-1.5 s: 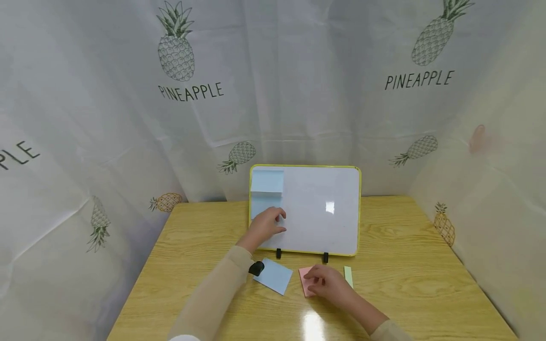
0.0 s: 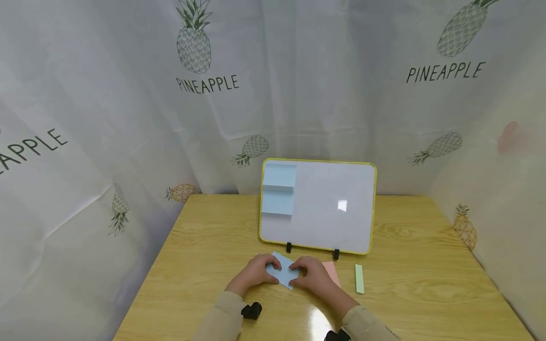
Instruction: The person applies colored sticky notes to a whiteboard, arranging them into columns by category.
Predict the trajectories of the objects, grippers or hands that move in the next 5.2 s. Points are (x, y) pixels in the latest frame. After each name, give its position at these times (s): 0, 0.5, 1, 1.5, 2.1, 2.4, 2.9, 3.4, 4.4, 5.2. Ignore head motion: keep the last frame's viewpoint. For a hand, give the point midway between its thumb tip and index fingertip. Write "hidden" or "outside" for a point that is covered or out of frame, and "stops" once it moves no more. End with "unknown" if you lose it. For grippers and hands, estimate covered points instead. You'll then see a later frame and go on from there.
blue sticky note: (284, 270) (283, 269) (282, 269) (283, 269) (283, 267) (283, 267) (284, 264) (289, 258) (291, 251) (298, 245)
left hand: (282, 281) (281, 281) (280, 281) (281, 281) (280, 278) (279, 279) (279, 273) (277, 266) stops
right hand: (290, 280) (288, 285) (288, 285) (288, 284) (289, 282) (291, 280) (296, 268) (302, 260) (305, 249) (310, 238)

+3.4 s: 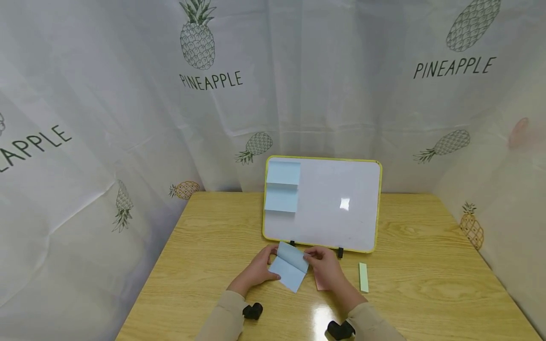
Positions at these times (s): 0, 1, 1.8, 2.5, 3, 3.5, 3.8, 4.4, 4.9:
blue sticky note: (293, 256) (294, 249) (301, 243) (304, 239) (300, 240) (293, 239) (289, 236) (285, 230) (282, 226)
left hand: (281, 264) (281, 264) (283, 266) (282, 271) (274, 269) (277, 242) (278, 237) (273, 233) (271, 227)
right hand: (306, 259) (309, 248) (314, 236) (316, 236) (315, 243) (309, 243) (305, 246) (301, 242) (296, 235)

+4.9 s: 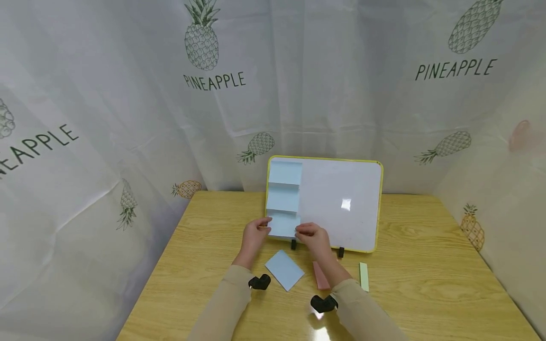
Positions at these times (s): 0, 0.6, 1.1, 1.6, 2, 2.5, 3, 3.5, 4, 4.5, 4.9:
left hand: (272, 226) (270, 225) (270, 224) (271, 223) (272, 224) (276, 224) (283, 225) (290, 226) (299, 226) (306, 232) (310, 244)
right hand: (297, 235) (295, 235) (295, 234) (295, 234) (296, 236) (306, 246) (315, 259) (321, 272) (326, 279) (330, 281) (335, 283)

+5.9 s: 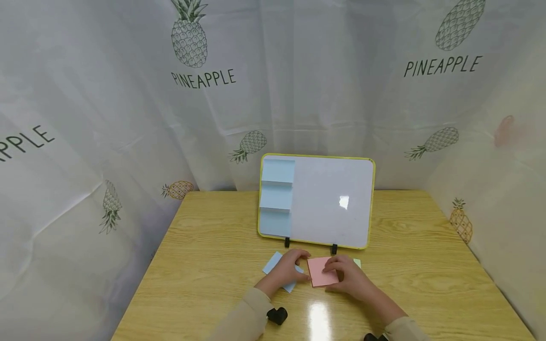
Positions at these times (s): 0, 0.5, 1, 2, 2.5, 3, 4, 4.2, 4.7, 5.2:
pink sticky note: (322, 271) (321, 273) (320, 273) (320, 271) (320, 267) (320, 261) (320, 257) (320, 256) (320, 253) (325, 250)
right hand: (327, 286) (324, 288) (323, 287) (328, 281) (329, 272) (331, 261) (333, 257) (334, 257) (335, 254) (339, 253)

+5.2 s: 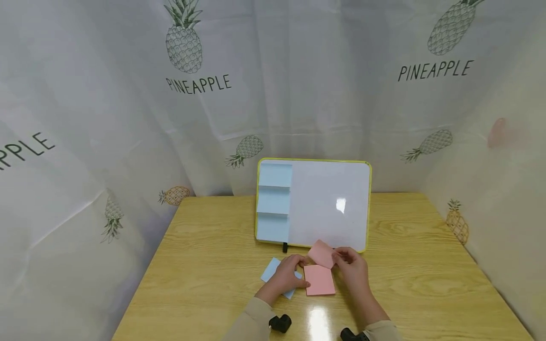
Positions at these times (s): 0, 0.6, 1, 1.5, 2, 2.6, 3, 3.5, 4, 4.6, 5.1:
pink sticky note: (322, 254) (328, 251) (327, 247) (324, 239) (319, 219) (316, 195) (313, 186) (308, 179) stops
left hand: (312, 279) (314, 281) (315, 276) (317, 251) (314, 228) (303, 202) (294, 181) (296, 177) (297, 177) stops
right hand: (337, 257) (343, 256) (342, 253) (340, 245) (333, 230) (328, 203) (325, 192) (319, 186) stops

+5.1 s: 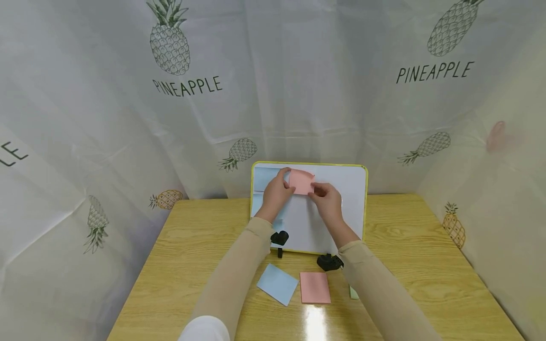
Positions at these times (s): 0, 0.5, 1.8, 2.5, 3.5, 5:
left hand: (294, 178) (297, 179) (309, 180) (322, 185) (320, 240) (309, 282)
right hand: (312, 190) (318, 210) (337, 263) (339, 276) (336, 285) (317, 303)

